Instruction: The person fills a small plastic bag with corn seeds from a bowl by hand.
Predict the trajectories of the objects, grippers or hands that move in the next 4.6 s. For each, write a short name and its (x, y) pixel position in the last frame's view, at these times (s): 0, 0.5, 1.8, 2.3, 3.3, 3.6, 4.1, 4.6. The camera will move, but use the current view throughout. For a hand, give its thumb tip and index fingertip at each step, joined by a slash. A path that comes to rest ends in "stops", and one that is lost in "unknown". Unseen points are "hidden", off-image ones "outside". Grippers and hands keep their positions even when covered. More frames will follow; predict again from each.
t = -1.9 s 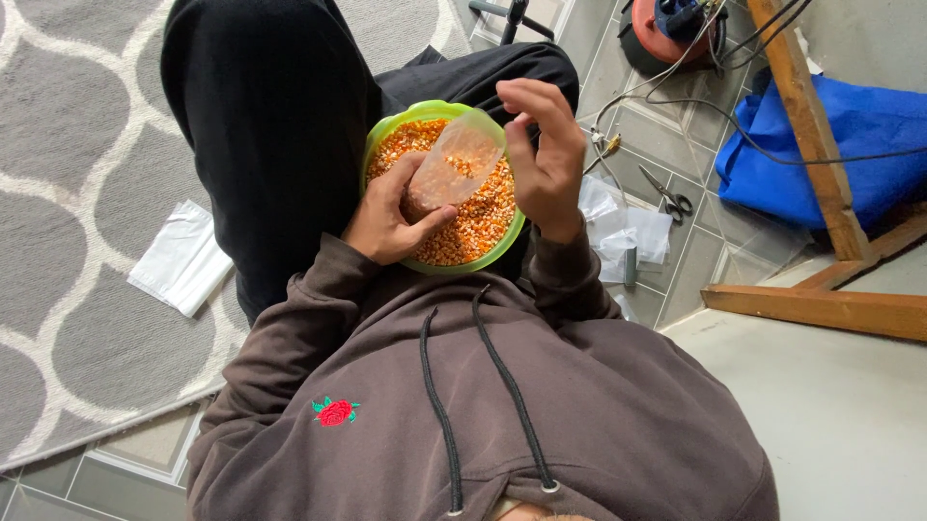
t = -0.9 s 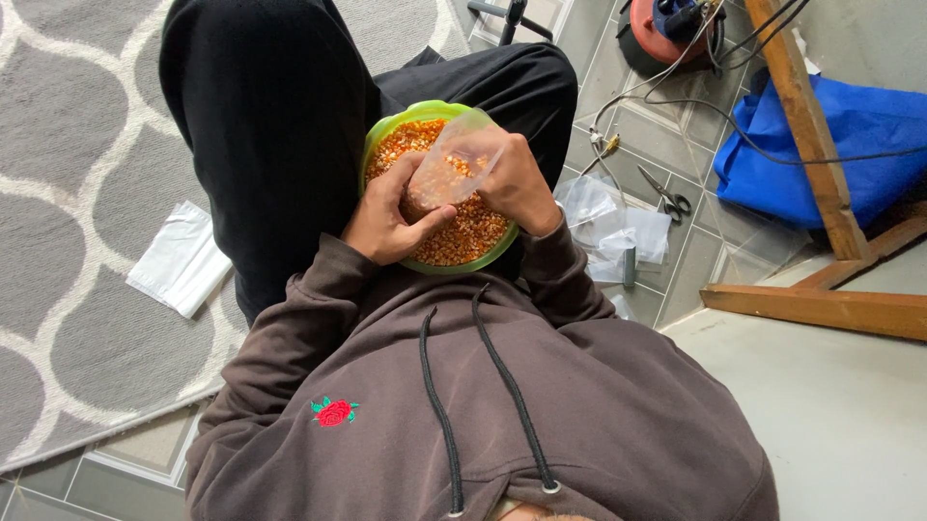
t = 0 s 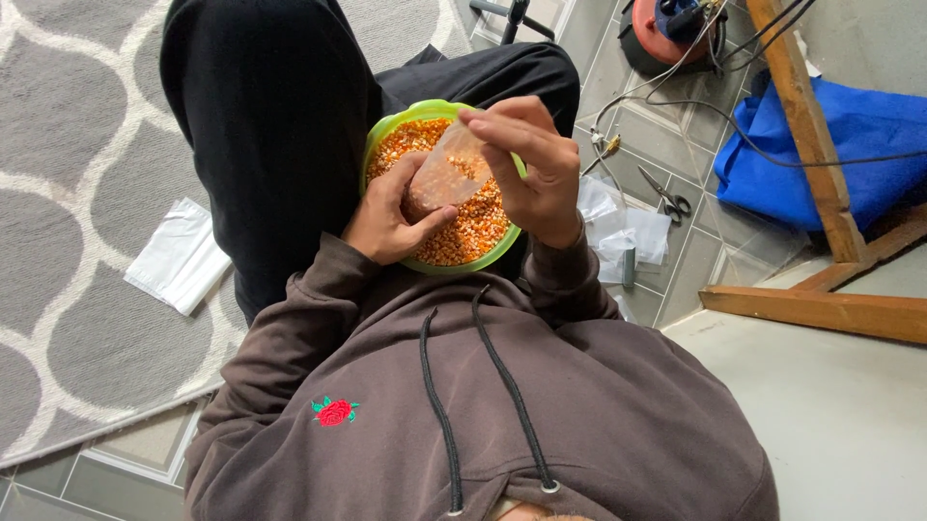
right hand: (480, 140)/(469, 125) (454, 155)/(445, 139) (473, 139)/(475, 135) (484, 128)/(472, 106) (462, 185)/(458, 176) (462, 176)/(453, 167) (512, 111)/(512, 107) (523, 110)/(509, 97)

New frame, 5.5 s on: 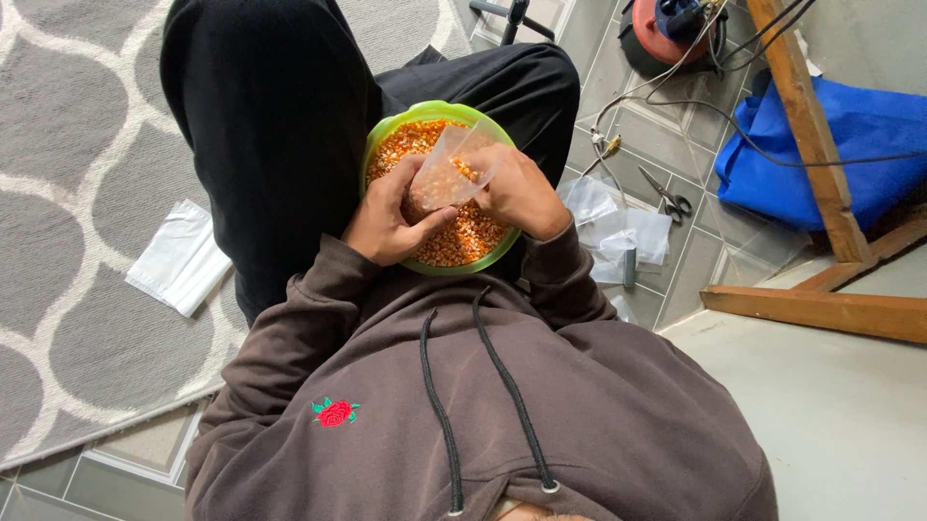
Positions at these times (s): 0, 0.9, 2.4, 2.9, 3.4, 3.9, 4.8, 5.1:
right hand: (463, 189)/(456, 176) (490, 145)/(486, 131) (470, 143)/(463, 147) (494, 155)/(485, 137) (465, 177)/(438, 151) (442, 178)/(439, 163) (493, 126)/(493, 121) (500, 140)/(485, 142)

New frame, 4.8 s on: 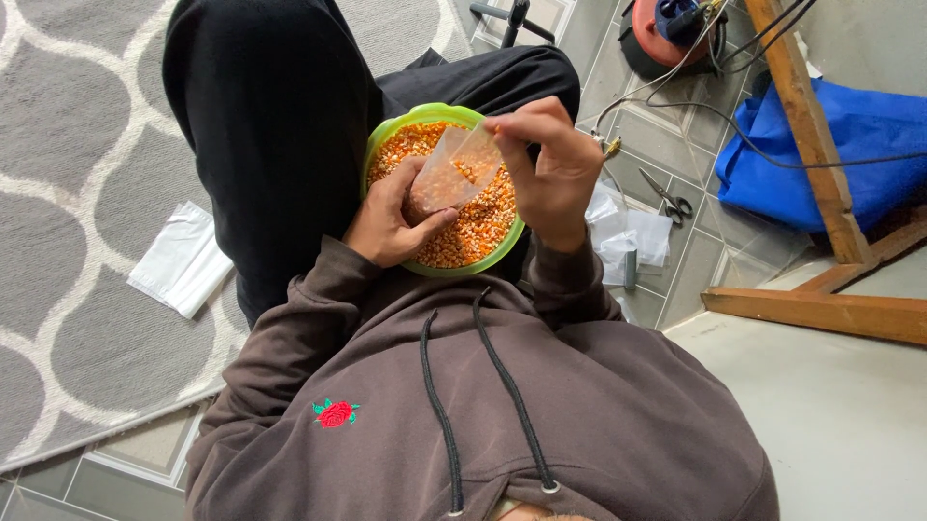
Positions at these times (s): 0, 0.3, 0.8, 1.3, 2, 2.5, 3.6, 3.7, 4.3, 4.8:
right hand: (493, 128)/(493, 123) (500, 141)/(485, 144) (448, 182)/(440, 168) (444, 179)/(442, 163) (484, 124)/(479, 109) (510, 130)/(495, 113) (452, 187)/(450, 162) (454, 188)/(450, 163) (460, 141)/(454, 140) (471, 163)/(470, 156)

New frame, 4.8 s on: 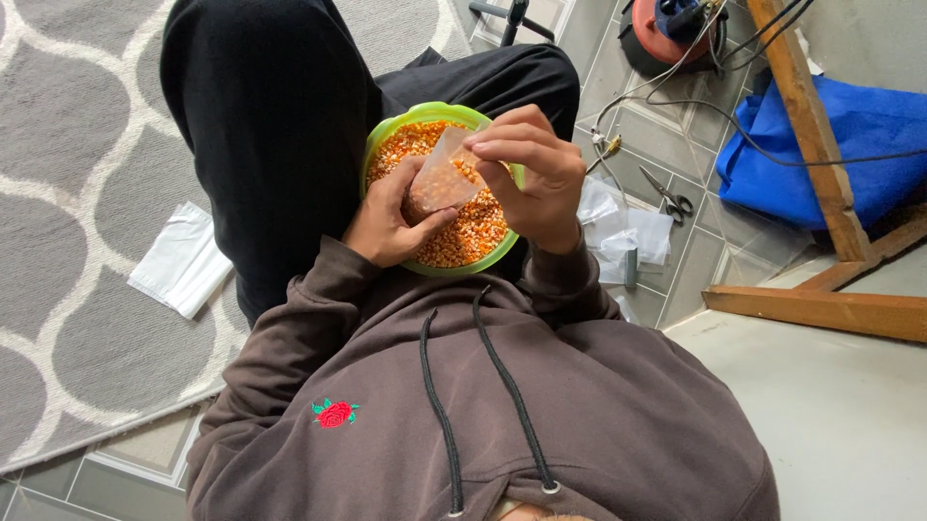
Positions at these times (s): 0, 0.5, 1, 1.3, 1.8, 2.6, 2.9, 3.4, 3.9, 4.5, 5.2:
right hand: (470, 162)/(470, 154) (457, 175)/(443, 152) (445, 183)/(442, 169) (438, 171)/(448, 165) (444, 163)/(459, 165) (491, 149)/(492, 150) (527, 130)/(513, 117) (436, 167)/(440, 142) (434, 166)/(438, 150) (479, 123)/(483, 106) (528, 113)/(518, 102)

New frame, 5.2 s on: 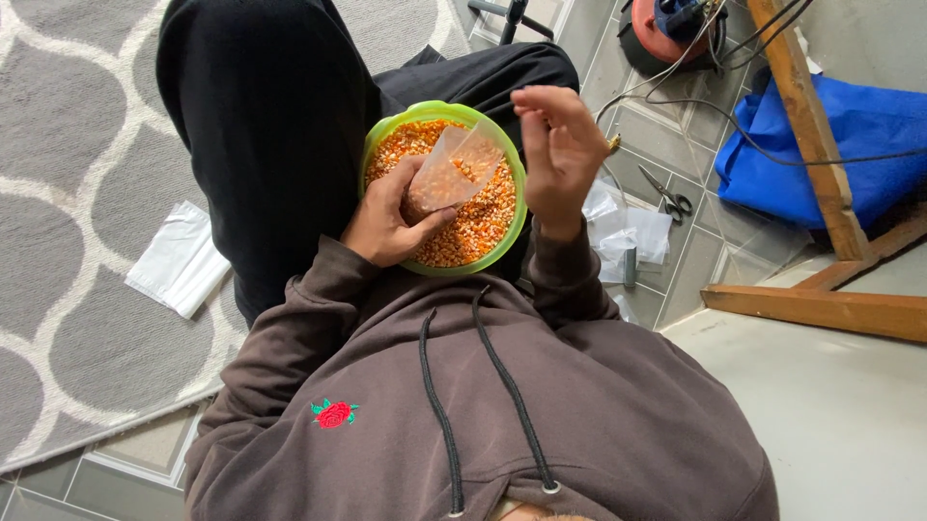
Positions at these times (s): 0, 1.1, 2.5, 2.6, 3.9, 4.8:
right hand: (527, 110)/(517, 99) (436, 164)/(444, 138) (493, 146)/(500, 150) (489, 157)/(490, 156) (435, 165)/(442, 145) (505, 124)/(506, 116)

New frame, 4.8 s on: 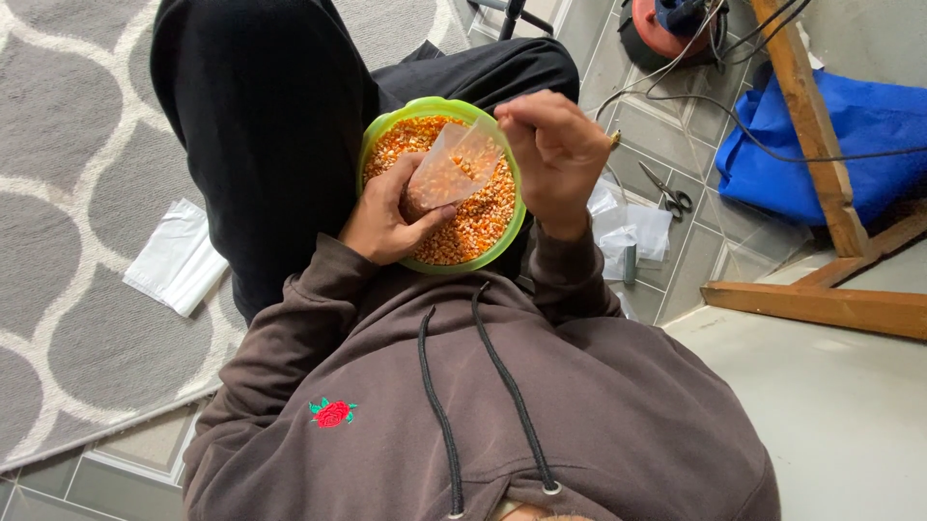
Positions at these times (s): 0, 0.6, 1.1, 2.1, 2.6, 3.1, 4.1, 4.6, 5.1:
right hand: (504, 119)/(505, 110) (518, 109)/(508, 100) (436, 166)/(433, 148) (455, 131)/(452, 140) (486, 153)/(482, 160) (475, 137)/(465, 139) (468, 154)/(445, 150) (486, 151)/(477, 149) (494, 113)/(481, 97)

